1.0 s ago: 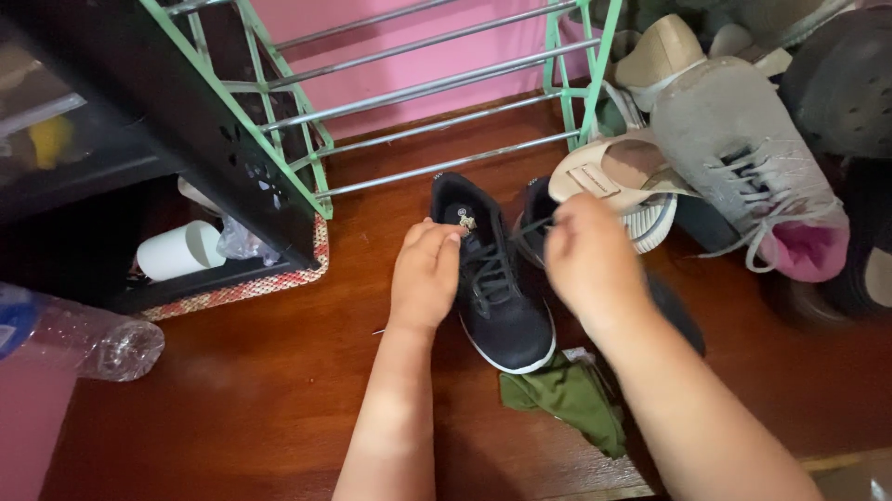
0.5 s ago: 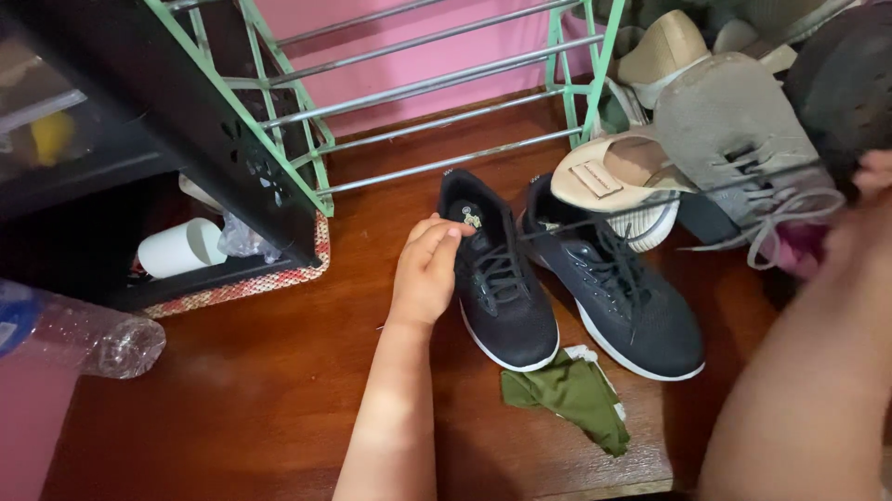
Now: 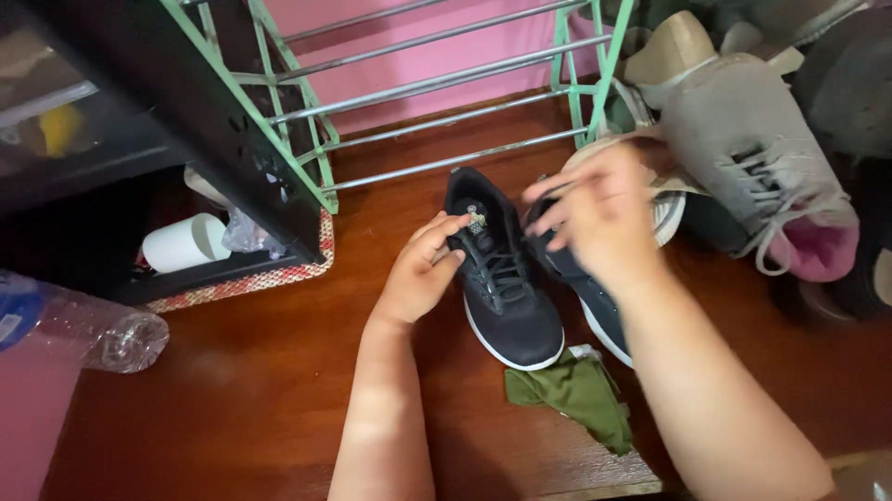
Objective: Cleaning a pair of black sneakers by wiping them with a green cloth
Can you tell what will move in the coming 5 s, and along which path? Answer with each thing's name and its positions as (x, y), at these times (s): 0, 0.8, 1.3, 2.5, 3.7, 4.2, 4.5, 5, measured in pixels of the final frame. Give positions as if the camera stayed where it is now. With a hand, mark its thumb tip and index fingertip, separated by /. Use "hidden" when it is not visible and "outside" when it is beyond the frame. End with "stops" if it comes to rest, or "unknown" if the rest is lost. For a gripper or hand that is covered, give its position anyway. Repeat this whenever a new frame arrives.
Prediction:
black shoelace: (499, 262) (488, 274) (485, 274) (479, 274) (488, 273) (464, 247) (459, 252) (489, 256)
left hand: (460, 258)/(467, 222) (456, 257)/(458, 236) (458, 253)/(458, 226) (446, 248)/(454, 251) (462, 255)/(459, 252) (367, 245)/(368, 241) (231, 276)/(238, 274) (447, 292)/(423, 299)
right hand: (573, 184)/(579, 170) (477, 247)/(477, 246) (478, 252)/(480, 254) (475, 249)/(478, 246) (481, 244)/(474, 238) (476, 268)/(467, 231) (479, 275)/(467, 229) (513, 216)/(500, 202)

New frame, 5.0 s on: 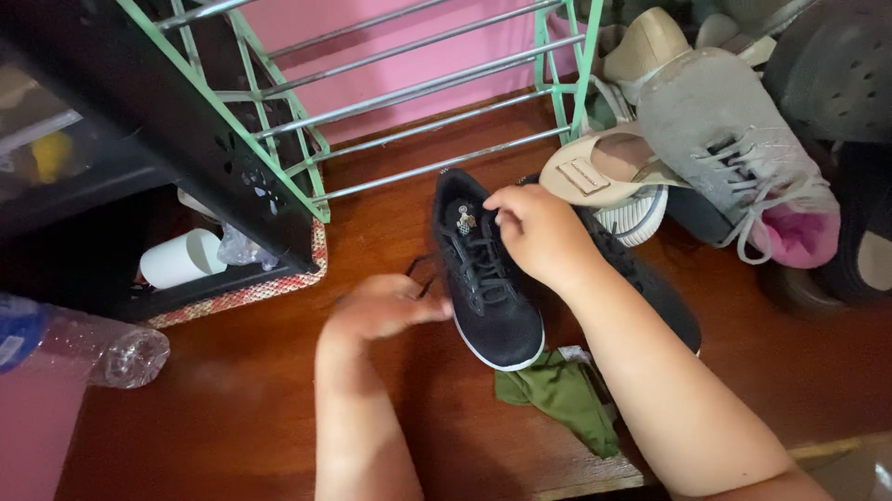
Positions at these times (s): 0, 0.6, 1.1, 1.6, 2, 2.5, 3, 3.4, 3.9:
black shoelace: (481, 257) (484, 265) (487, 265) (492, 267) (497, 269) (497, 267) (493, 265) (496, 254) (489, 262)
left hand: (440, 295)/(418, 303) (372, 201)/(404, 216) (467, 220)/(459, 189) (476, 238)/(478, 234) (479, 243)/(485, 239) (478, 240)/(470, 226) (455, 217)/(461, 213) (408, 204)/(450, 223) (459, 238)/(455, 247)
right hand: (501, 218)/(488, 204) (498, 236)/(484, 223) (487, 233)/(490, 220) (500, 224)/(510, 218) (499, 226)/(511, 220) (496, 226)/(510, 221) (510, 231)/(509, 222) (600, 170)/(603, 161) (526, 226)/(539, 221)

